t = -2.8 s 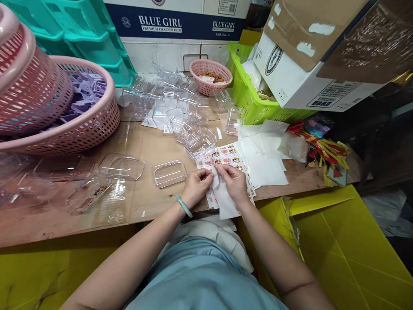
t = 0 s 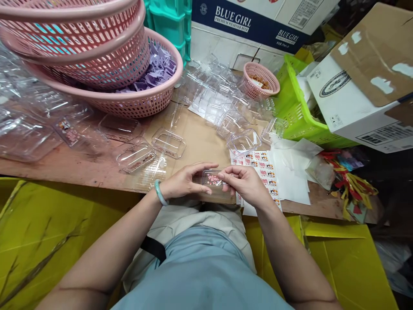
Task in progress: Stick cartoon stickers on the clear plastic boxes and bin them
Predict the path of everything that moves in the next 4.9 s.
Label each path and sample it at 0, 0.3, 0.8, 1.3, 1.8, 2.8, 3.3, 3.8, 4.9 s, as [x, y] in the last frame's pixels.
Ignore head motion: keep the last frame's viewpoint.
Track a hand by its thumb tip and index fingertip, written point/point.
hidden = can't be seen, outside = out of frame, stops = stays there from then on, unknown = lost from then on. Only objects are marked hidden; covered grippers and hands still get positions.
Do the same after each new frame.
clear plastic box: [212, 181] [212, 180] [212, 180] [210, 178] [215, 180] [180, 176] [165, 156] [161, 164] [76, 151]
clear plastic box: [168, 143] [168, 143] [168, 143] [168, 143] [168, 143] [168, 143] [167, 141] [164, 145] [98, 135]
clear plastic box: [136, 158] [136, 158] [136, 158] [136, 158] [136, 158] [136, 158] [134, 154] [156, 155] [76, 140]
clear plastic box: [120, 128] [120, 128] [120, 128] [120, 128] [120, 128] [120, 128] [120, 128] [120, 128] [93, 129]
left hand: [212, 193]/[220, 166] [211, 193]/[220, 166] [211, 193]/[220, 167] [214, 179]/[219, 168] [216, 186]/[221, 171] [170, 191]/[183, 178] [138, 162]/[118, 142] [134, 144]/[133, 139] [22, 154]/[16, 144]
right hand: [217, 174]/[219, 180] [217, 173]/[219, 179] [216, 173]/[218, 180] [216, 175]/[217, 181] [221, 184]/[221, 179] [186, 187]/[181, 160] [165, 174]/[160, 141] [164, 143]/[169, 131] [76, 147]/[68, 124]

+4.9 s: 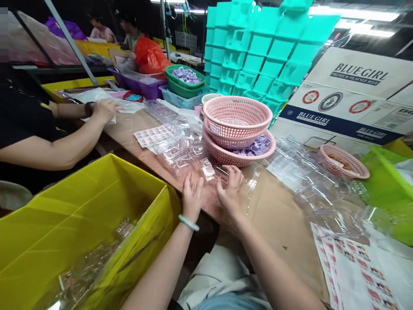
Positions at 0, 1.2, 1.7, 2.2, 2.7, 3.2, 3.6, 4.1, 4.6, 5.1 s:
cartoon sticker sheet: [361, 280] [361, 280] [361, 280] [361, 280] [361, 280] [361, 280] [361, 280] [369, 294] outside [348, 306]
clear plastic box: [332, 220] [332, 220] [332, 220] [318, 228] [279, 198] [247, 181] [300, 225] [312, 224] stops
clear plastic box: hidden hidden hidden [306, 221] [271, 197] [259, 180] [257, 171] stops
cartoon sticker: hidden hidden hidden hidden hidden hidden hidden [372, 256] [364, 268] [355, 259]
right hand: [216, 182]/[219, 168] [118, 235]/[124, 237] [304, 247]/[301, 235] [342, 233]/[344, 228] [295, 209]/[289, 206] [278, 174]/[277, 180] [310, 233]/[310, 211] outside/[349, 269] outside/[350, 300] [358, 275]/[362, 257]

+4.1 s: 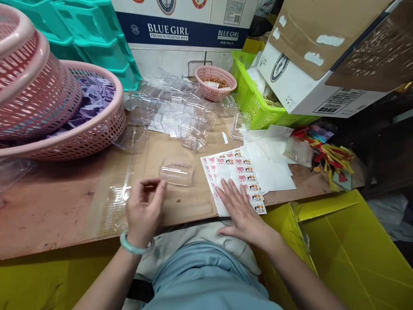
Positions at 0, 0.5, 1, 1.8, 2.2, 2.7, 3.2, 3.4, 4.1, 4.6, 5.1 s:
cartoon sticker sheet: [239, 185] [233, 204] [228, 206] [232, 190] [237, 184] stops
clear plastic box: [177, 172] [177, 172] [177, 172] [177, 172] [177, 172] [171, 173] [184, 183] [184, 183] [182, 185] stops
cartoon sticker: [231, 161] [227, 175] [226, 170] [244, 157] [225, 174] [228, 166] [203, 170] [204, 164] [189, 182] stops
left hand: [169, 184]/[161, 183] [216, 178]/[211, 178] [226, 180]/[224, 176] [221, 173]/[220, 166] [223, 175]/[228, 171] [184, 181]/[182, 164] [181, 182]/[183, 170] [181, 190]/[185, 169] [184, 198]/[186, 170] stops
right hand: [216, 224]/[216, 187] [225, 235]/[215, 213] [225, 183]/[224, 168] [260, 153]/[251, 149] [220, 187]/[218, 170] [224, 165]/[225, 167] [202, 172]/[205, 172] [202, 166]/[205, 167] [190, 180]/[197, 182] [187, 180]/[196, 181] [186, 180]/[195, 181]

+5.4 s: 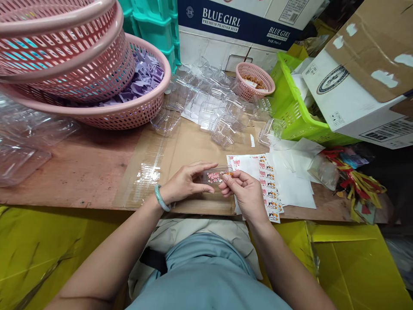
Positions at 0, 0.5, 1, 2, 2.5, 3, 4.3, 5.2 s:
left hand: [214, 193]/[219, 165] [215, 178]/[219, 167] [215, 178]/[218, 167] [205, 183]/[207, 169] [208, 180]/[209, 170] [210, 181]/[212, 172] [212, 182]/[212, 171] [213, 179]/[214, 170]
right hand: [223, 176]/[228, 177] [222, 177]/[223, 182] [224, 174]/[233, 164] [232, 181]/[229, 172] [232, 185]/[232, 171] [226, 191]/[222, 172] [227, 182]/[221, 170] [232, 185]/[229, 189]

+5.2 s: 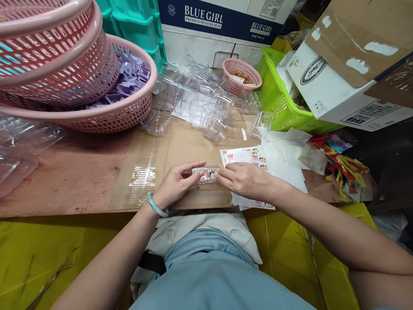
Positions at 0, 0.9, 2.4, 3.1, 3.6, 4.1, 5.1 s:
clear plastic box: [206, 175] [206, 174] [213, 181] [209, 178] [209, 177] [206, 175] [199, 175]
cartoon sticker: [208, 175] [208, 174] [215, 181] [211, 178] [211, 177] [208, 176] [200, 176]
left hand: [206, 173]/[207, 164] [206, 172]/[207, 164] [210, 183]/[211, 169] [205, 181]/[205, 168] [203, 179]/[204, 166] [204, 183]/[203, 165] [205, 182]/[204, 166]
right hand: [226, 176]/[223, 181] [226, 176]/[218, 177] [222, 176]/[226, 184] [219, 176]/[222, 183] [219, 173]/[224, 183] [217, 168]/[222, 178] [198, 170]/[205, 178]

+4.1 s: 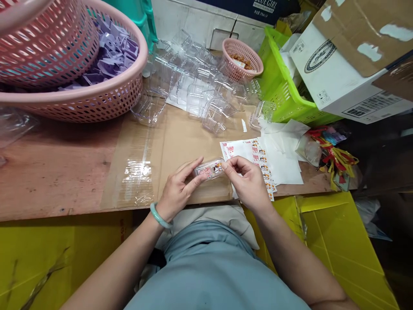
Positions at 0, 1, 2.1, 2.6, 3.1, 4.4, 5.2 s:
clear plastic box: [210, 170] [203, 169] [217, 172] [218, 172] [219, 172] [216, 177] [216, 177]
cartoon sticker: [212, 171] [203, 170] [219, 173] [221, 174] [222, 173] [225, 175] [220, 178]
left hand: [207, 178]/[205, 158] [209, 177]/[207, 160] [214, 176]/[210, 164] [216, 178]/[209, 163] [216, 179]/[210, 163] [210, 194]/[212, 165] [210, 193]/[215, 165]
right hand: [223, 162]/[228, 172] [203, 164]/[210, 173] [230, 167]/[233, 175] [232, 169]/[235, 178] [235, 168]/[236, 177] [233, 175]/[241, 177] [227, 178]/[236, 179]

